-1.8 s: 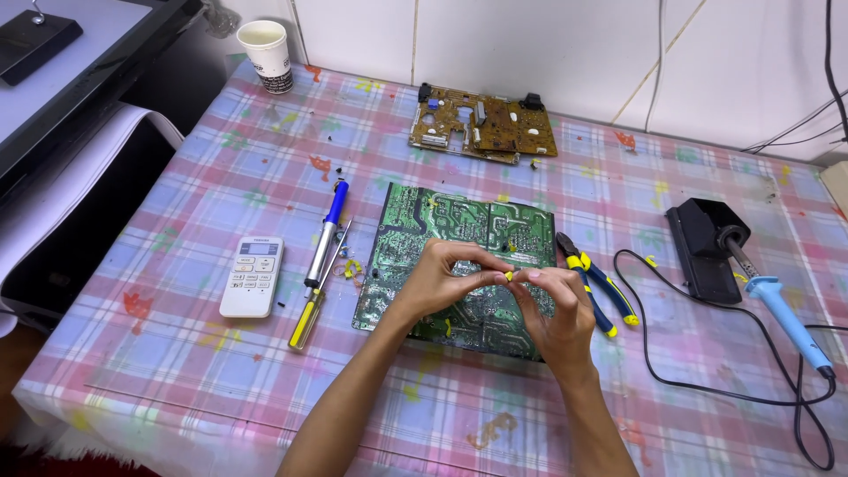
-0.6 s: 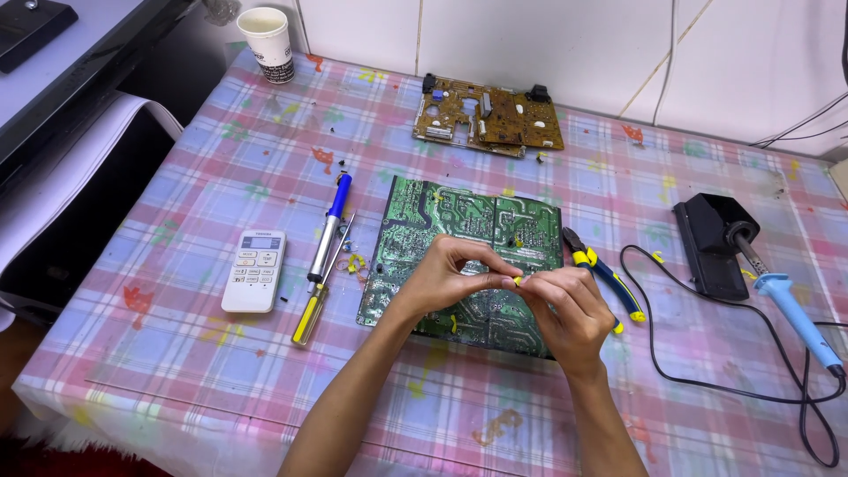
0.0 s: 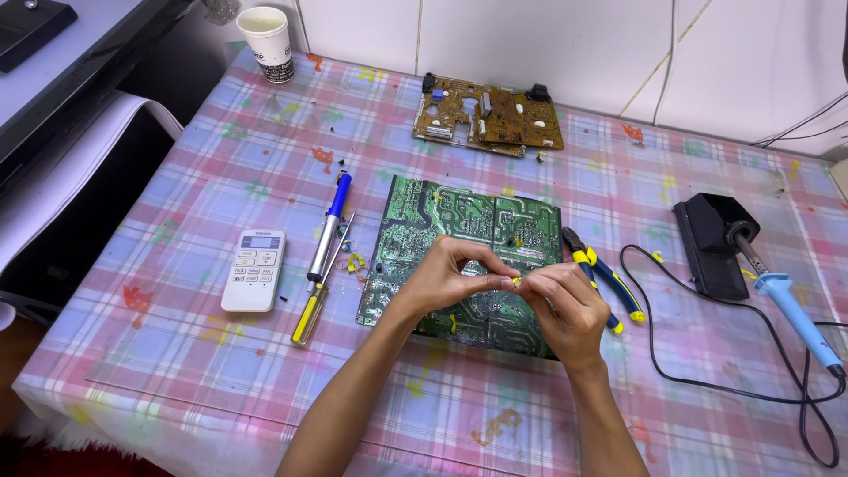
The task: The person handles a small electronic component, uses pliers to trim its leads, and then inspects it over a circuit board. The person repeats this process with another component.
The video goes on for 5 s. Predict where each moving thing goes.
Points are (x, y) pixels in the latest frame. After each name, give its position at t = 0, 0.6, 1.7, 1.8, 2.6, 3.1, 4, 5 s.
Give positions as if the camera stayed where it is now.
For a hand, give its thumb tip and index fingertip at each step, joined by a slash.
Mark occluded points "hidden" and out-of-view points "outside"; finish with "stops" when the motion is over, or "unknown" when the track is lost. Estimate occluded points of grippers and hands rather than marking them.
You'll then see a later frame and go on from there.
small yellow electronic component: (515, 281) (523, 266) (529, 265) (529, 265) (531, 266) (542, 276) stops
left hand: (517, 285)/(517, 278) (517, 267)/(522, 267) (519, 265)/(527, 270) (520, 266)/(527, 271) (524, 267)/(532, 271) (528, 275)/(542, 285) (531, 273)/(538, 279) (528, 270)/(537, 274)
right hand: (518, 277)/(519, 289) (527, 266)/(523, 262) (532, 266)/(531, 261) (532, 266)/(531, 263) (538, 266)/(536, 266) (547, 268)/(543, 275) (548, 266)/(544, 270) (545, 266)/(542, 267)

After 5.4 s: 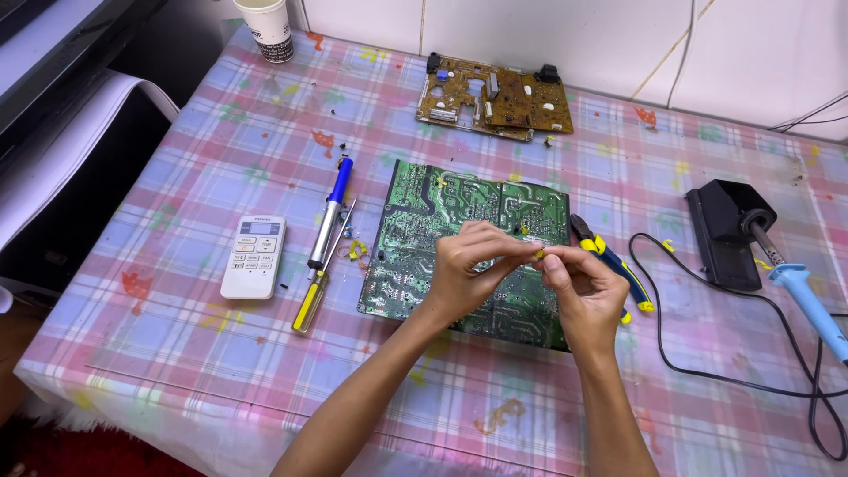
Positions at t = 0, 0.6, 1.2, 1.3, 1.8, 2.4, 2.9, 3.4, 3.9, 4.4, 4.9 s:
left hand: (534, 252)/(543, 249) (527, 253)/(535, 262) (528, 250)/(539, 257) (527, 250)/(538, 256) (526, 254)/(535, 268) (527, 253)/(536, 263) (531, 257)/(544, 269) (531, 252)/(535, 249) (528, 253)/(534, 256) (529, 256)/(538, 269) (535, 262)/(538, 258)
right hand: (546, 255)/(543, 249) (543, 258)/(535, 254) (549, 257)/(538, 255) (547, 259)/(538, 254) (543, 262)/(535, 262) (548, 262)/(539, 258) (546, 261)/(540, 263) (552, 261)/(542, 259) (548, 262)/(537, 255) (544, 267)/(538, 266) (552, 263)/(542, 260)

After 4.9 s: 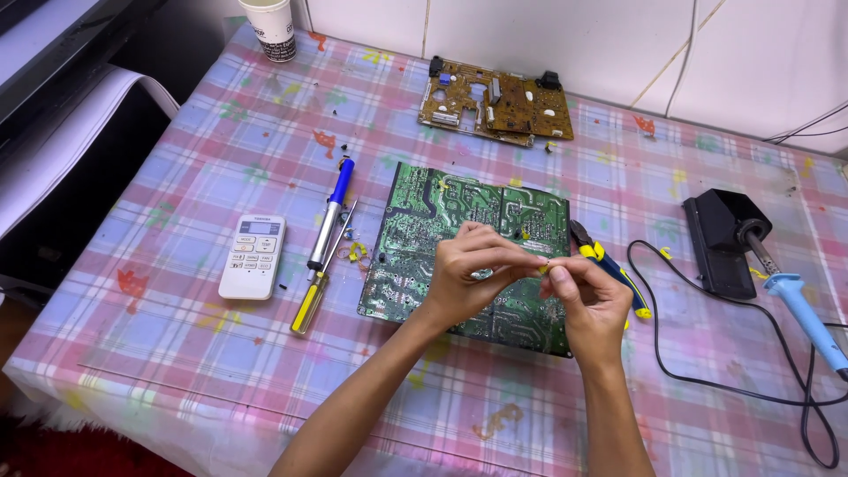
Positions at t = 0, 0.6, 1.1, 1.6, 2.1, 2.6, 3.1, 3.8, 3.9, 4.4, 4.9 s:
small yellow electronic component: (543, 269) (545, 265) (548, 271) (549, 268) (553, 272) (545, 261) (543, 259) (547, 269) (548, 271) (557, 284) (547, 265)
left hand: (539, 267)/(543, 263) (536, 259)/(544, 260) (534, 265)/(545, 276) (534, 263)/(542, 271) (537, 267)/(552, 277) (530, 256)/(540, 262) (530, 253)/(540, 259) (531, 259)/(543, 269) (532, 263)/(544, 274) (547, 279)/(554, 285) (538, 266)/(545, 271)
right hand: (555, 268)/(545, 266) (550, 271)/(557, 257) (554, 267)/(556, 267) (558, 267)/(551, 265) (557, 265)/(557, 269) (552, 267)/(556, 256) (546, 270)/(555, 256) (553, 264)/(555, 265) (556, 264)/(555, 267) (562, 273)/(559, 278) (552, 270)/(553, 265)

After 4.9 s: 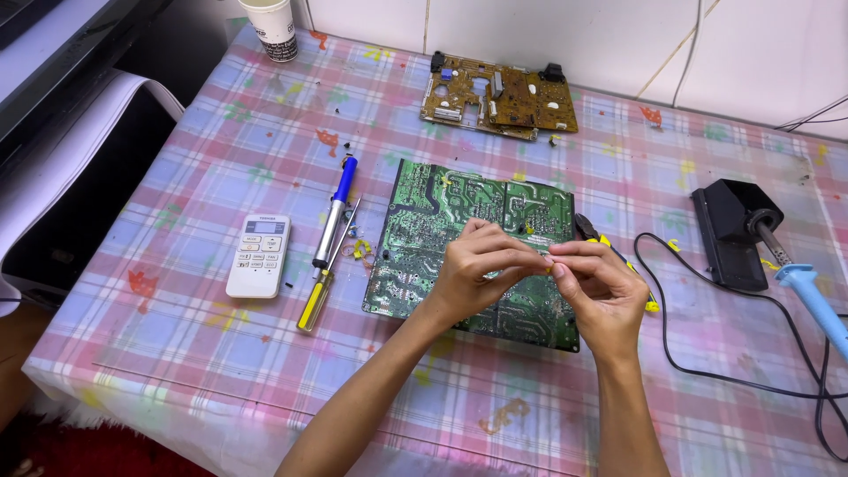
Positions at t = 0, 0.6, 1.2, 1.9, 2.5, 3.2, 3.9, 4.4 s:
right hand: (555, 265)/(556, 260) (561, 264)/(554, 260) (553, 262)/(554, 261) (557, 263)/(558, 254) (554, 267)/(560, 255) (552, 269)/(553, 278) (557, 270)/(556, 279) (564, 265)/(564, 270)

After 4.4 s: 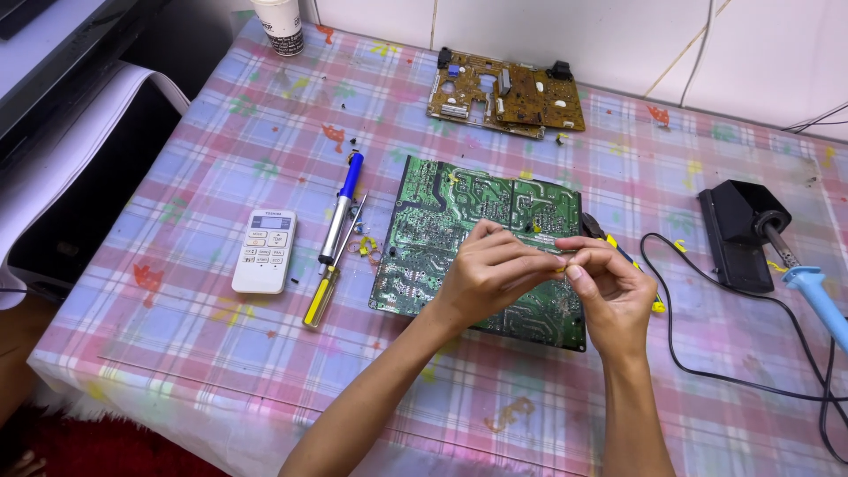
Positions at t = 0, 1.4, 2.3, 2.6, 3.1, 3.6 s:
small yellow electronic component: (567, 266) (568, 273) (557, 262) (555, 260) (552, 255) (555, 266)
left hand: (555, 262)/(564, 264) (558, 278)/(562, 281) (551, 262)/(550, 274) (549, 265)/(552, 273) (548, 258)/(552, 262) (551, 264)/(556, 262)
right hand: (572, 265)/(572, 270) (572, 267)/(572, 274) (561, 261)/(562, 262) (557, 263)/(558, 268) (556, 262)/(556, 253) (562, 259)/(553, 262)

